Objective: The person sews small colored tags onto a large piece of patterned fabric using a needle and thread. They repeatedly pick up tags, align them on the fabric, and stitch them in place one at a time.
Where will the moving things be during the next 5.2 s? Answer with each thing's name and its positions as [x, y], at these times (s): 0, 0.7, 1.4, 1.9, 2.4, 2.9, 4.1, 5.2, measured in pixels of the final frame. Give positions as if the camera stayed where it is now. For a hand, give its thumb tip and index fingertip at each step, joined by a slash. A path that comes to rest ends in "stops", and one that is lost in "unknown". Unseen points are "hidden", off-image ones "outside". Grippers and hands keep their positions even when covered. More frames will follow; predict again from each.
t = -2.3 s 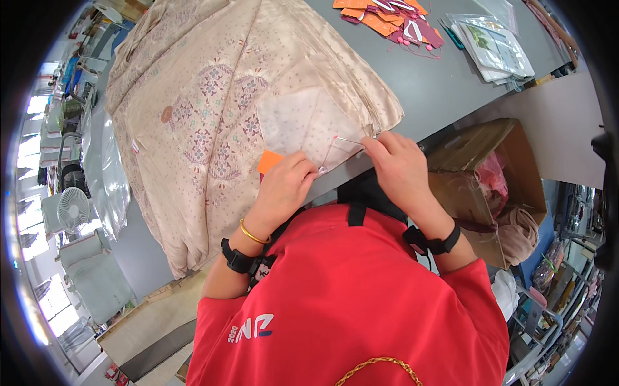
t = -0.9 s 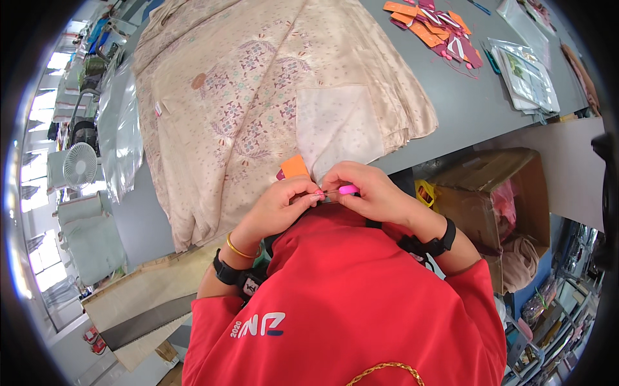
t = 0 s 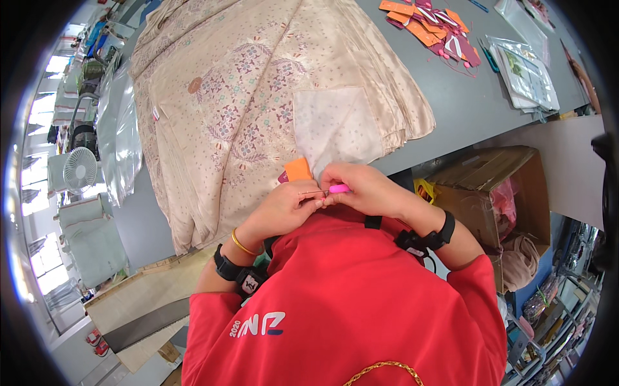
pink-handled hook needle: [338, 189] [362, 180] [392, 137] [388, 125] [404, 130] [400, 148] [367, 162] [353, 156]
beige patterned scarf: [266, 124] [275, 117] [171, 137] [169, 142] [169, 142] [169, 142] hidden hidden
left hand: [322, 204]/[321, 204] [317, 172]/[315, 161] [155, 94]/[151, 91] [343, 159]/[340, 156] [329, 135]/[330, 125] [351, 152]/[349, 152] [422, 62]/[413, 53] [323, 164]/[333, 147]
right hand: [327, 201]/[328, 188] [354, 175]/[346, 161] [375, 144]/[373, 139] [373, 133]/[374, 130] [401, 132]/[399, 125] [406, 151]/[405, 146] [367, 170]/[352, 167] [376, 161]/[356, 152]

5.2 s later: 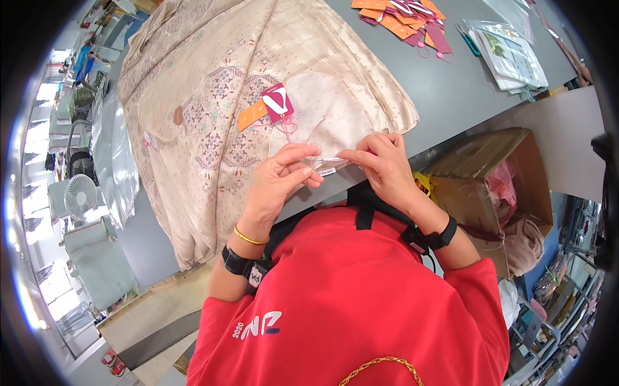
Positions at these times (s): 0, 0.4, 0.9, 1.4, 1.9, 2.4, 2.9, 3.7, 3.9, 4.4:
pink-handled hook needle: [339, 159] [345, 156] [390, 153] [356, 157] [395, 135] [356, 167] [347, 168] [350, 164] [341, 170] [321, 105]
orange and maroon hang tag set: [268, 107] [270, 111] [275, 114] [275, 114] [277, 120] [279, 127] stops
left hand: [309, 170]/[318, 153] [315, 169]/[321, 151] [340, 165]/[341, 157] [340, 163]/[339, 160] [326, 166]/[326, 161] [319, 169]/[323, 168] stops
right hand: [363, 161]/[341, 155] [369, 162]/[349, 154] [413, 156]/[402, 147] [352, 163]/[356, 153] [368, 143]/[363, 150] [345, 168]/[337, 159] [339, 171]/[333, 163] [337, 172]/[332, 164] [339, 173]/[334, 164] [299, 127]/[304, 114]

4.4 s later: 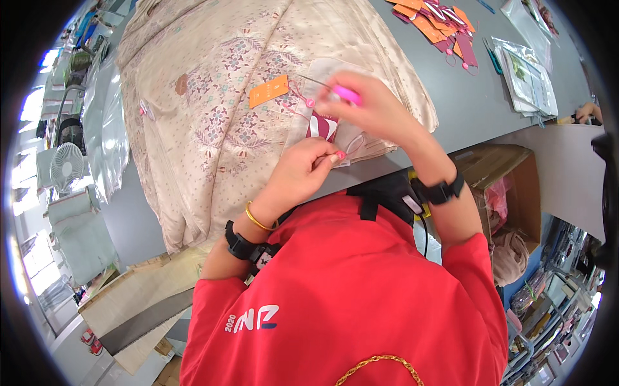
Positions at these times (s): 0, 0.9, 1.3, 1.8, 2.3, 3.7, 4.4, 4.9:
pink-handled hook needle: [343, 94] [343, 61] [410, 132] [393, 145] [401, 129] [401, 130] [391, 147] [379, 153]
beige patterned scarf: [261, 111] [263, 110] [269, 109] [193, 94] [156, 134] [156, 134] [156, 134] hidden
beige patterned scarf: hidden hidden hidden [291, 113] [291, 113] [273, 111] [274, 114] [269, 99]
orange and maroon hang tag set: [298, 109] [264, 129] [284, 75] hidden hidden hidden hidden hidden
left hand: [335, 161]/[336, 159] [313, 171]/[318, 155] [336, 137]/[340, 107] [148, 56]/[162, 53] [308, 146]/[307, 134] [349, 145]/[345, 139] [346, 149]/[344, 150] [354, 145]/[342, 143]
right hand: [317, 113]/[323, 100] [333, 74]/[334, 65] [398, 129]/[392, 118] [388, 145]/[383, 135] [385, 134]/[386, 130] [398, 134]/[397, 126] [399, 151]/[394, 147] [374, 161]/[357, 152]

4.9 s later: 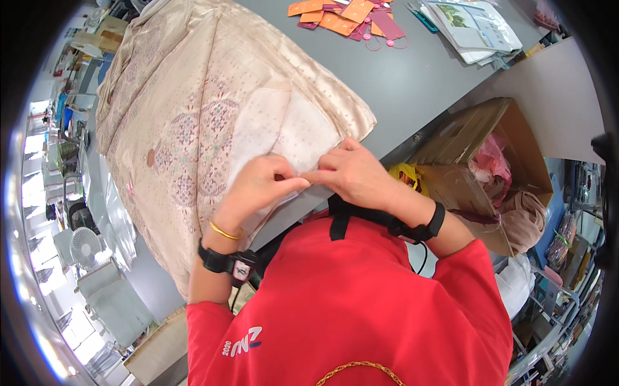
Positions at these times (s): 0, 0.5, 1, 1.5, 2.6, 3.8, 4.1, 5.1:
pink-handled hook needle: [328, 172] [318, 182] [298, 183] [303, 169] [303, 170] [353, 152] [358, 156] [346, 151]
orange and maroon hang tag set: hidden [356, 10] [272, 140] [272, 178] [281, 181] [256, 171] [259, 171] [266, 170]
left hand: [301, 173]/[291, 175] [366, 52]/[361, 49] [199, 81]/[204, 87] [255, 180]/[263, 168] [277, 184]/[284, 167] [300, 178]/[297, 177] [295, 176]/[290, 178] [308, 180]/[304, 177]
right hand: [326, 181]/[305, 178] [322, 188]/[303, 185] [328, 179]/[306, 179] [324, 172]/[307, 169] [323, 174]/[304, 169] [377, 153]/[358, 147] [381, 151]/[364, 147] [329, 162]/[336, 172]

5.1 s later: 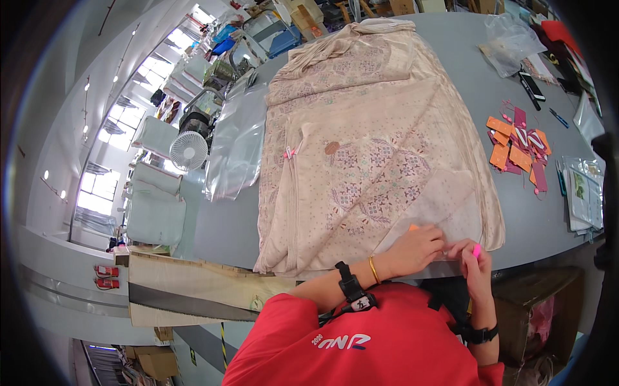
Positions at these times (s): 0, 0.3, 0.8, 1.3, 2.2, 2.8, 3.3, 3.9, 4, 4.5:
pink-handled hook needle: [476, 251] [461, 253] [454, 251] [442, 251] [440, 252] [462, 210] [467, 244] [478, 261] stops
beige patterned scarf: [377, 188] [376, 190] [384, 197] [396, 199] [394, 200] [396, 201] [406, 207] [412, 208] [410, 205] [338, 168]
orange and maroon hang tag set: [414, 228] [429, 246] [430, 246] [428, 245] [428, 247] [433, 248] [433, 228] [447, 212] [448, 209] hidden
left hand: [437, 254]/[435, 251] [424, 258]/[425, 255] [422, 250]/[424, 246] [420, 248]/[423, 246] [423, 251]/[428, 246] [425, 258]/[427, 255] [416, 265]/[424, 257] [453, 271]/[464, 237] [459, 262]/[467, 233] [311, 115]/[311, 112]
right hand: [461, 251]/[460, 261] [448, 254]/[444, 249] [442, 251]/[442, 254] [432, 254]/[436, 248] [433, 256]/[437, 252] [451, 211]/[456, 204] [449, 260]/[453, 225] [471, 258]/[477, 253] [468, 258]/[474, 253] [466, 258]/[470, 249]

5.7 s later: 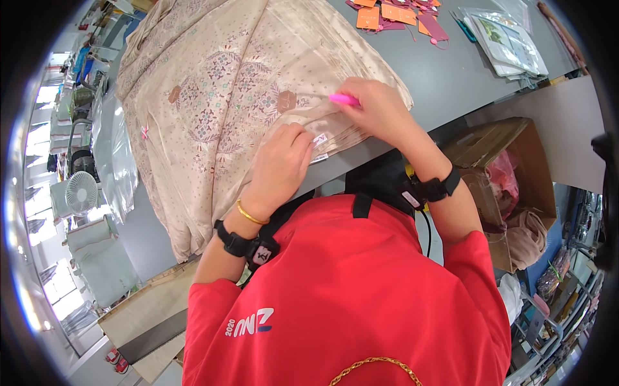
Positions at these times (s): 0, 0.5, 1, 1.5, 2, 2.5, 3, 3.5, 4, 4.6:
pink-handled hook needle: [342, 99] [366, 127] [364, 143] [342, 146] [335, 156] [337, 155] [347, 148] [350, 148] [333, 152] [331, 146]
beige patterned scarf: [251, 114] [251, 116] [251, 116] [247, 115] [241, 105] stops
orange and maroon hang tag set: hidden hidden hidden hidden hidden [309, 31] [258, 96] [266, 99] [177, 100] [240, 128]
orange and maroon hang tag set: [368, 17] [368, 17] [368, 17] [368, 17] [368, 17] [356, 21] [322, 41] stops
left hand: [310, 147]/[307, 136] [315, 149]/[314, 148] [317, 152]/[314, 151] [323, 157]/[315, 155] [359, 38]/[356, 33] [288, 15]/[291, 20] [239, 103]/[237, 105] [249, 76]/[249, 80] [219, 112]/[227, 107] [303, 150]/[314, 139]
right hand: [337, 101]/[344, 100] [363, 129]/[366, 124] [366, 146]/[368, 141] [346, 157]/[323, 145] [338, 164]/[322, 158] [341, 165]/[322, 158] [345, 157]/[325, 152] [349, 157]/[328, 152] [350, 154]/[331, 149] [344, 150]/[330, 143]

